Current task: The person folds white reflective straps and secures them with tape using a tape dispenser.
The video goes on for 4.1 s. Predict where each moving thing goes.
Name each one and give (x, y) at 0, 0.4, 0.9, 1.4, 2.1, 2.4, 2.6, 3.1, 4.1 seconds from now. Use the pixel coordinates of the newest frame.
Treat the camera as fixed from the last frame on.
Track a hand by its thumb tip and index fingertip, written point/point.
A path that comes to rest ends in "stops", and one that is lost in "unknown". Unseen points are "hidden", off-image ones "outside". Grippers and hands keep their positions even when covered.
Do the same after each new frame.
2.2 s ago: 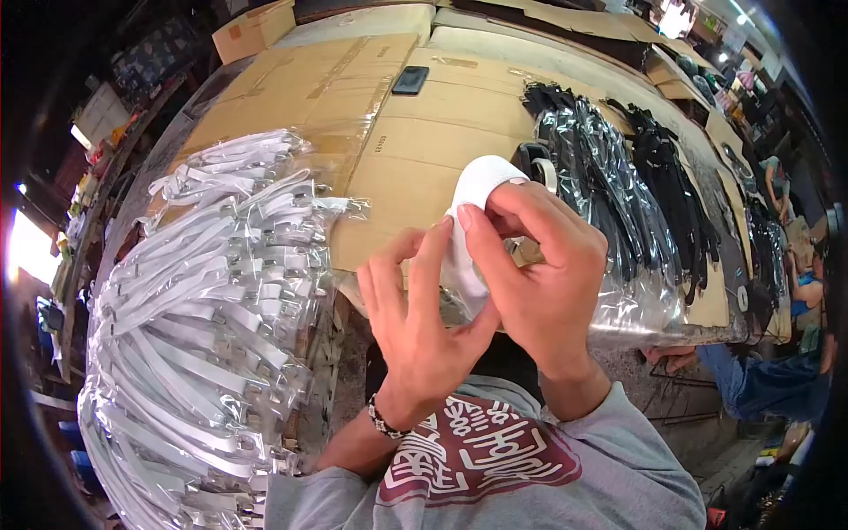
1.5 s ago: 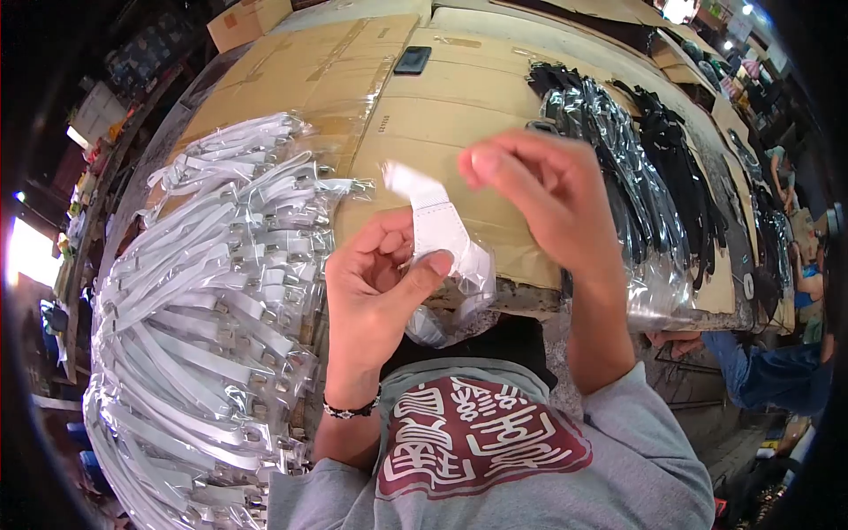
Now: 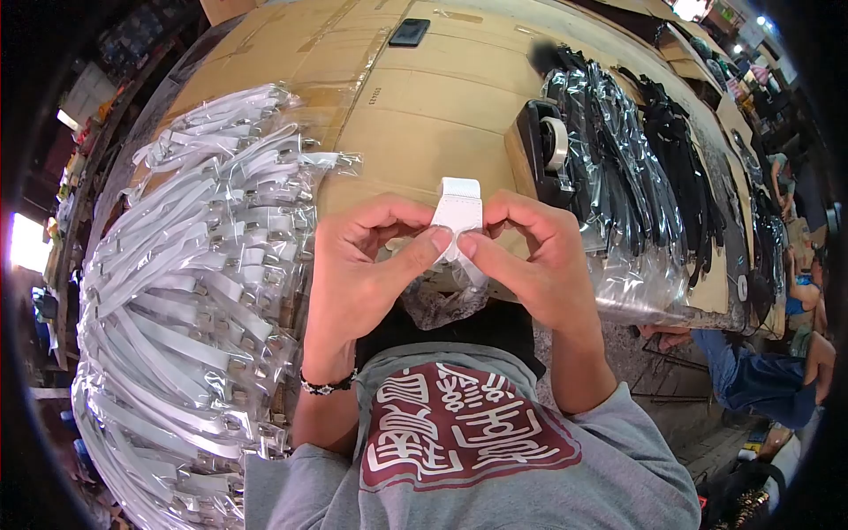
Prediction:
white Y-shaped suspender straps in clear plastic sleeves: (456, 232) (453, 236) (456, 241) (464, 259) (481, 233) (481, 228) (480, 232) (475, 238) (455, 240)
left hand: (443, 237)/(439, 222) (439, 239)/(437, 224) (450, 246)/(442, 232) (456, 268)/(447, 253) (461, 236)/(458, 222) (469, 236)/(464, 218) (468, 243)/(465, 225) (467, 257)/(461, 247) (442, 244)/(437, 231)
right hand: (465, 245)/(471, 235) (465, 249)/(468, 241) (465, 244)/(475, 238) (468, 265)/(474, 257) (490, 234)/(497, 231) (492, 231)/(499, 228) (490, 239)/(498, 235) (484, 243)/(487, 237) (480, 256)/(480, 247)

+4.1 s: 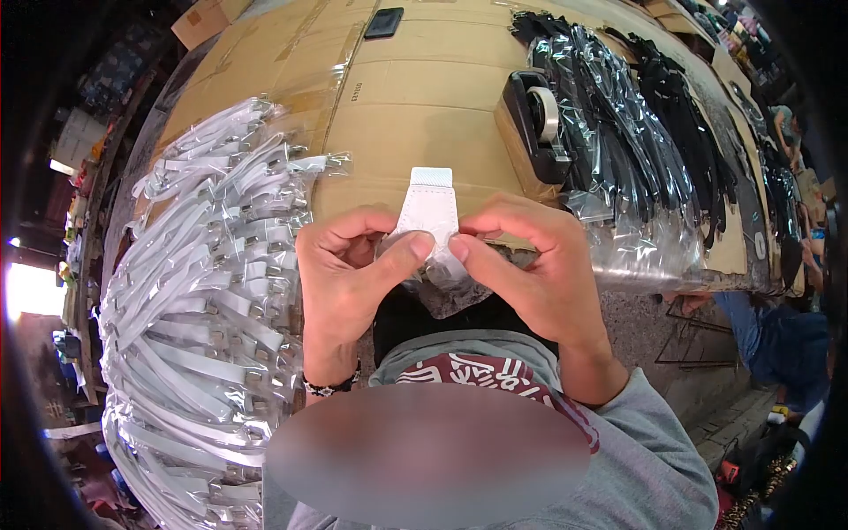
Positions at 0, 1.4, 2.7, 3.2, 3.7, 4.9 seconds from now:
white Y-shaped suspender straps in clear plastic sleeves: (435, 233) (443, 237) (436, 240) (439, 239) (435, 240) (398, 228)
left hand: (421, 239)/(415, 226) (443, 258)/(437, 244) (434, 263)/(429, 254) (430, 252)/(437, 242) (439, 260)/(439, 244) (388, 239)/(386, 225)
right hand: (461, 247)/(462, 237) (458, 245)/(472, 244) (443, 246)/(443, 248) (446, 241)/(449, 241) (448, 242)/(446, 242) (580, 167)/(578, 171)

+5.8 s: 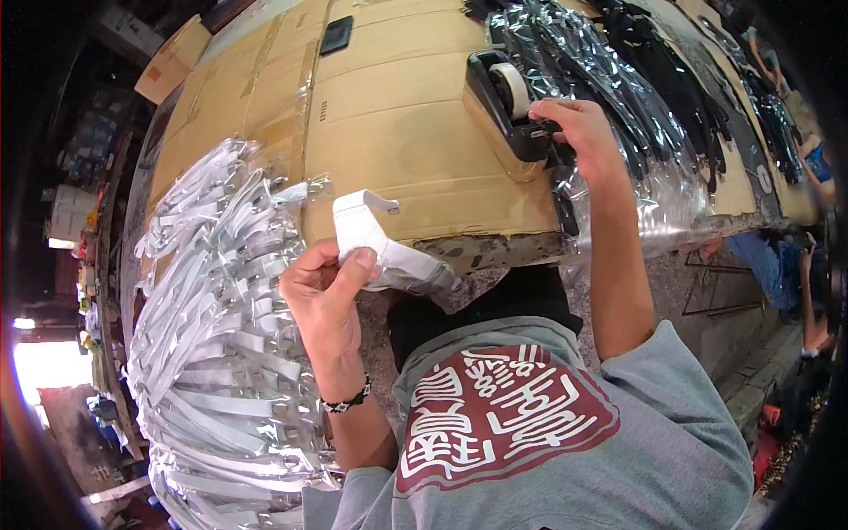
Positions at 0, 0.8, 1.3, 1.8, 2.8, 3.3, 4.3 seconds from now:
white Y-shaped suspender straps in clear plastic sleeves: (368, 244) (382, 247) (398, 249) (406, 234) (396, 225) (396, 227) (391, 232)
small piece of clear tape: hidden (538, 133) (542, 143) (481, 163) (400, 225) (399, 227) hidden
left hand: (362, 254)/(359, 242) (370, 255)/(365, 244) (384, 254)/(381, 243) (404, 244)/(402, 233) (413, 238)/(410, 231) (414, 240)/(411, 231) (391, 248)/(389, 237)
right hand: (535, 105)/(533, 112) (547, 138)/(540, 143) (540, 159)/(544, 158) (504, 179)/(492, 158) (411, 228)/(414, 220) (409, 225)/(414, 212) (416, 176)/(435, 173)

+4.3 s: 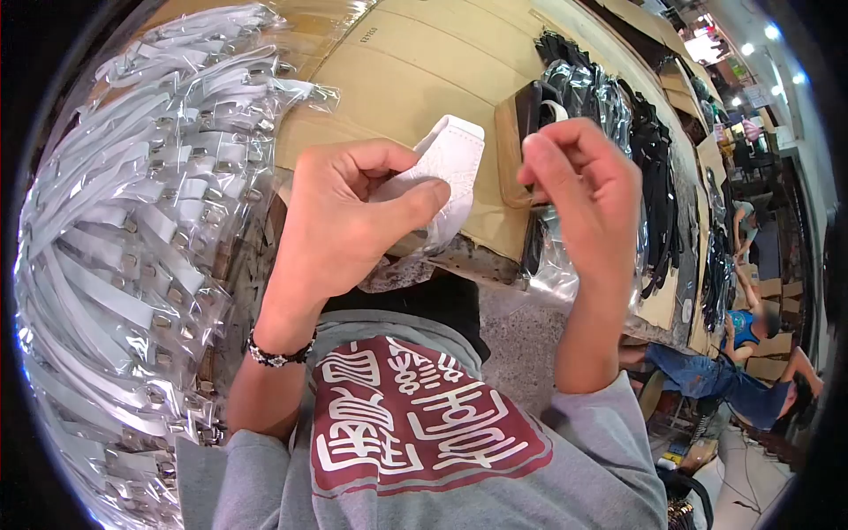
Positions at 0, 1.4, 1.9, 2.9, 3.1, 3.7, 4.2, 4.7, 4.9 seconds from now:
white Y-shaped suspender straps in clear plastic sleeves: (444, 179) (460, 194) (448, 204) (462, 200) (460, 200) (460, 199) (459, 200) (456, 196) (447, 192)
left hand: (435, 194)/(435, 182) (449, 193)/(446, 195) (423, 189)/(417, 199) (452, 201)/(450, 192) (446, 185)/(438, 186) (446, 196)/(446, 190) (444, 187)/(434, 192) (446, 197)/(433, 204) (443, 203)/(432, 203)
right hand: (519, 145)/(525, 154) (473, 197)/(480, 205) (474, 201)/(481, 213) (475, 206)/(475, 212) (474, 201)/(477, 211) (473, 200)/(477, 212) (472, 201)/(476, 214) (463, 206)/(473, 215) (463, 202)/(466, 207)

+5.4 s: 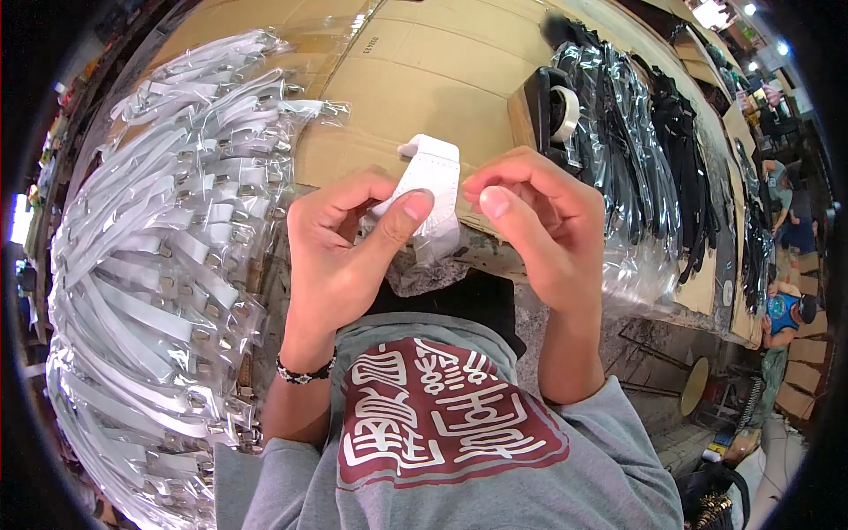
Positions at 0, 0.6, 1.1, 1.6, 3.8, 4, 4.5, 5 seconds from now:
white Y-shaped suspender straps in clear plastic sleeves: (435, 196) (443, 212) (448, 211) (445, 215) hidden (454, 75) (460, 88) (461, 107)
left hand: (424, 202)/(420, 205) (419, 200)/(427, 188) (421, 200)/(426, 196) (426, 211)/(428, 205) unknown
right hand: (484, 198)/(480, 192) (468, 213)/(479, 211) (471, 216)/(483, 213) (463, 222)/(477, 220) unknown

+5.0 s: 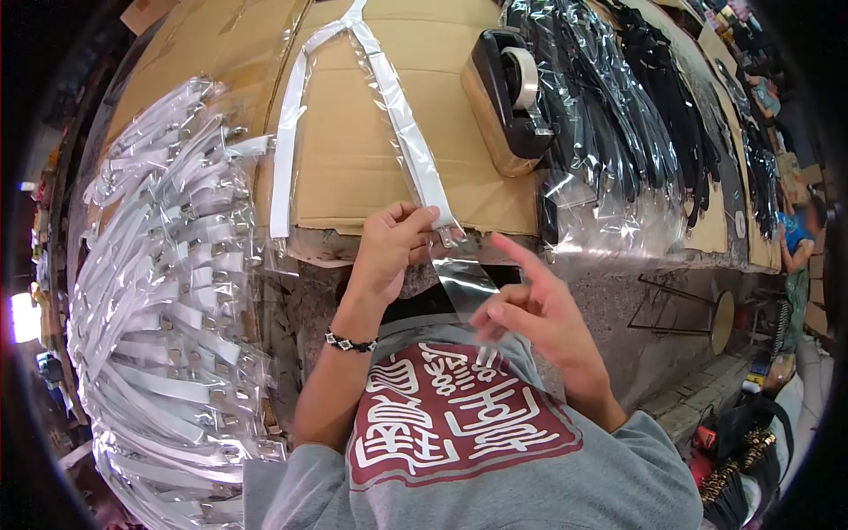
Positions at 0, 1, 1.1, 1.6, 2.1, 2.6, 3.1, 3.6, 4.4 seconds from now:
left hand: (434, 206)/(438, 211) (408, 176)/(431, 185) (400, 172)/(428, 185) (419, 189)/(426, 189) (415, 194)/(422, 195) (413, 186)/(420, 190) (418, 191)/(422, 196) stops
right hand: (496, 305)/(486, 260) (462, 194)/(467, 201) (448, 183)/(455, 190) (435, 170)/(446, 178) (427, 168)/(434, 182) (427, 171)/(434, 182) (427, 174)/(434, 184) (547, 111)/(551, 117) (550, 107)/(547, 115)

